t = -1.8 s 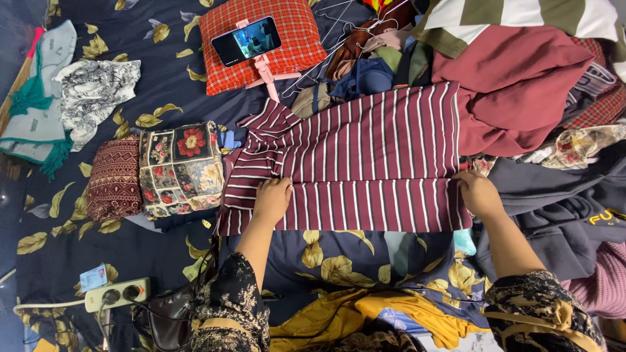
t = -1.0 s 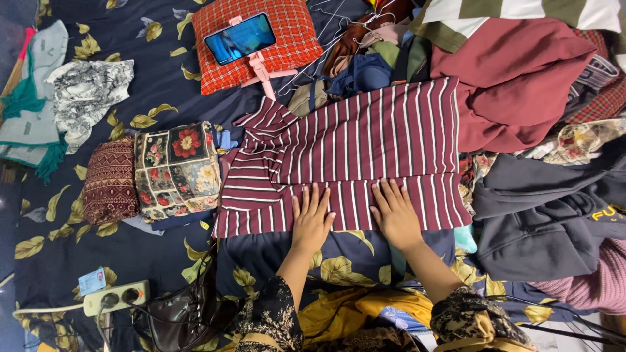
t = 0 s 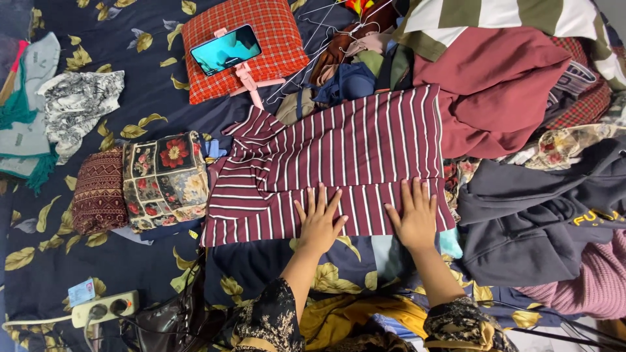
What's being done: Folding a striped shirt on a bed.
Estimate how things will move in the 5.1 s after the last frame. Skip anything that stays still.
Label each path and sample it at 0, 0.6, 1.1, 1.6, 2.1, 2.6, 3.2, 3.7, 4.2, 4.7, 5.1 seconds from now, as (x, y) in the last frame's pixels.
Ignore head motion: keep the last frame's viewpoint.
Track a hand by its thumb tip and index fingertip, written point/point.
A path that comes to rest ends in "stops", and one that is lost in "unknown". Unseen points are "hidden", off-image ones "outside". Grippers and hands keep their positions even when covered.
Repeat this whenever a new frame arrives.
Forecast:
left hand: (346, 216)/(340, 190) (345, 212)/(337, 188) (352, 240)/(349, 205) (339, 228)/(351, 204) (292, 238)/(277, 217) (226, 248)/(204, 242) (198, 231)/(190, 223) (225, 231)/(208, 213) (238, 235)/(227, 214) (269, 224)/(252, 203) (315, 222)/(308, 197)
right hand: (387, 205)/(405, 179) (398, 195)/(423, 173) (374, 215)/(377, 192) (384, 229)/(373, 206) (404, 236)/(400, 207) (390, 229)/(400, 204) (288, 222)/(301, 199) (269, 224)/(272, 200) (284, 227)/(292, 198) (331, 211)/(349, 188) (348, 216)/(361, 191)

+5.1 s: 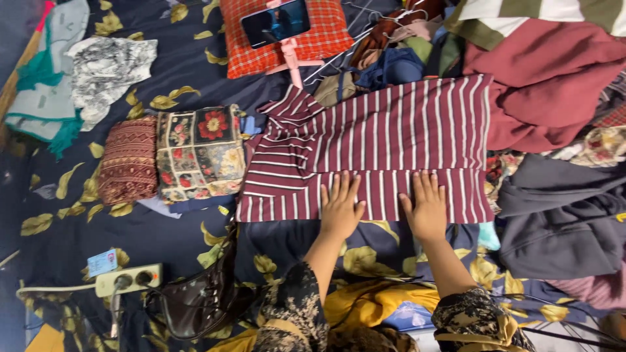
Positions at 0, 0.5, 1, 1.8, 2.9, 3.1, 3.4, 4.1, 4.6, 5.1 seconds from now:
left hand: (364, 200)/(358, 174) (368, 201)/(361, 175) (371, 203)/(357, 180) (285, 200)/(256, 188) (288, 200)/(268, 162) (288, 199)/(269, 162) (288, 199)/(269, 162) (287, 200)/(268, 165) (256, 174)/(227, 147) (268, 184)/(265, 161)
right hand: (400, 196)/(415, 172) (445, 190)/(467, 170) (417, 191)/(424, 167) (410, 190)/(420, 169) (290, 169)/(306, 144) (286, 157)/(306, 136) (287, 144)/(299, 124) (270, 154)/(267, 142) (291, 177)/(283, 173) (303, 179)/(294, 175)

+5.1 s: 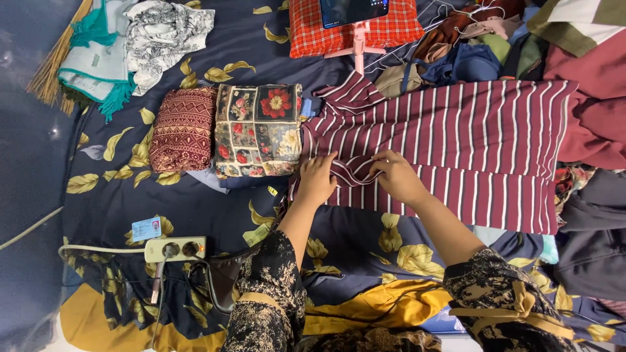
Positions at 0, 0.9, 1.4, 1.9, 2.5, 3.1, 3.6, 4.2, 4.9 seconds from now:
left hand: (334, 177)/(335, 153) (347, 177)/(346, 156) (354, 179)/(351, 169) (362, 186)/(361, 171) (302, 191)/(303, 184) (301, 199)/(302, 195) (301, 195)/(297, 187) (310, 186)/(302, 180) (352, 190)/(348, 167)
right hand: (381, 178)/(372, 173) (388, 158)/(378, 154) (388, 153)/(392, 140) (368, 165)/(366, 161) (385, 182)/(373, 161) (391, 191)/(388, 157) (390, 187)/(389, 153) (388, 155)/(386, 144) (353, 172)/(352, 154)

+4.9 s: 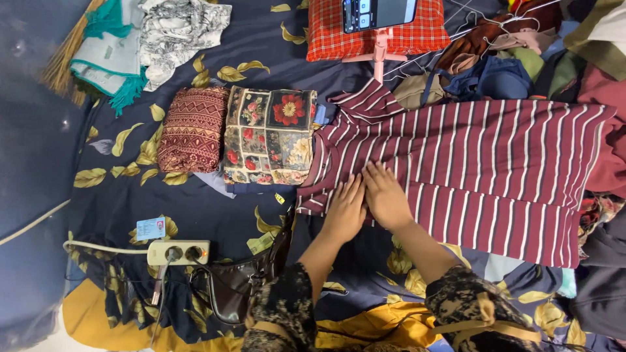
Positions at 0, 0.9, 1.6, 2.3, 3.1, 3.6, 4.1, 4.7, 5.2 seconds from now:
maroon shirt with white stripes: (448, 174) (448, 174) (448, 174) (448, 174) (448, 174) (448, 165) (452, 169) (441, 182) (438, 188)
left hand: (364, 203)/(361, 179) (372, 224)/(374, 198) (477, 244)/(485, 203) (486, 244)/(501, 212) (389, 220)/(399, 191) (334, 213)/(335, 190) (310, 208)/(322, 191) (304, 231)/(317, 213) (339, 211)/(334, 198)
right hand: (367, 185)/(366, 166) (489, 221)/(520, 200) (518, 234)/(540, 211) (507, 249)/(518, 216) (583, 256)/(580, 234) (585, 264)/(591, 235) (554, 251)/(555, 229) (544, 273)/(545, 244) (424, 200)/(420, 184)

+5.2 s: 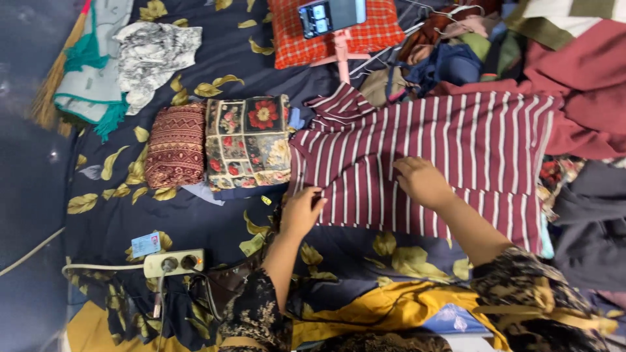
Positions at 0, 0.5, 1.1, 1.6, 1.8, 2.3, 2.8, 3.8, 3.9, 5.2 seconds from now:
maroon shirt with white stripes: (416, 166) (421, 169) (419, 167) (420, 162) (420, 162) (420, 162) (420, 162) (420, 162) (420, 162) (426, 159)
left hand: (324, 199)/(318, 188) (328, 197)/(327, 180) (348, 190)/(343, 173) (379, 193)/(374, 169) (380, 193)/(375, 170) (390, 191)/(382, 168) (432, 186)/(415, 159) (440, 175)/(429, 151) (443, 164)/(432, 142) (429, 89)/(422, 87)
right hand: (402, 178)/(396, 163) (366, 169)/(362, 164) (384, 167)/(389, 148) (451, 192)/(463, 168) (463, 195)/(478, 172) (506, 214)/(532, 194) (542, 221)/(554, 205) (505, 174)/(521, 150) (508, 164)/(525, 140) (555, 103)/(561, 87)

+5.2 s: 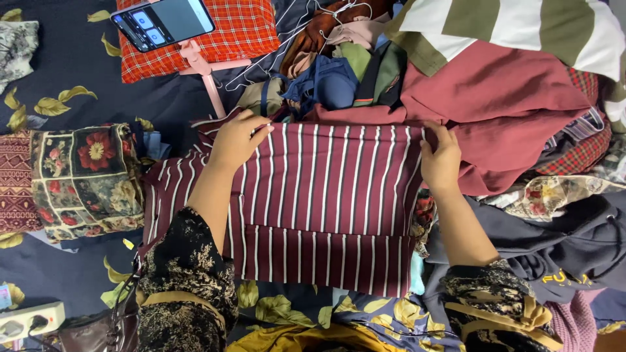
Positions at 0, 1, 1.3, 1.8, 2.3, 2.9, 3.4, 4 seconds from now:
maroon shirt with white stripes: (289, 200) (282, 206) (283, 203) (283, 199) (269, 225) (273, 241) (269, 241) (274, 235)
left hand: (271, 127)/(267, 122) (226, 145)/(220, 134) (187, 129)/(189, 128) (174, 109)/(181, 107) (160, 182)/(157, 175) (176, 257)/(175, 243) (187, 247)/(190, 234) (244, 201)/(233, 180)
right hand: (424, 141)/(430, 123) (435, 139)/(435, 133) (440, 141)/(441, 138) (427, 145)/(437, 136) (420, 200)/(422, 192) (420, 258)/(422, 248) (378, 249)/(387, 238) (353, 233)/(372, 210)

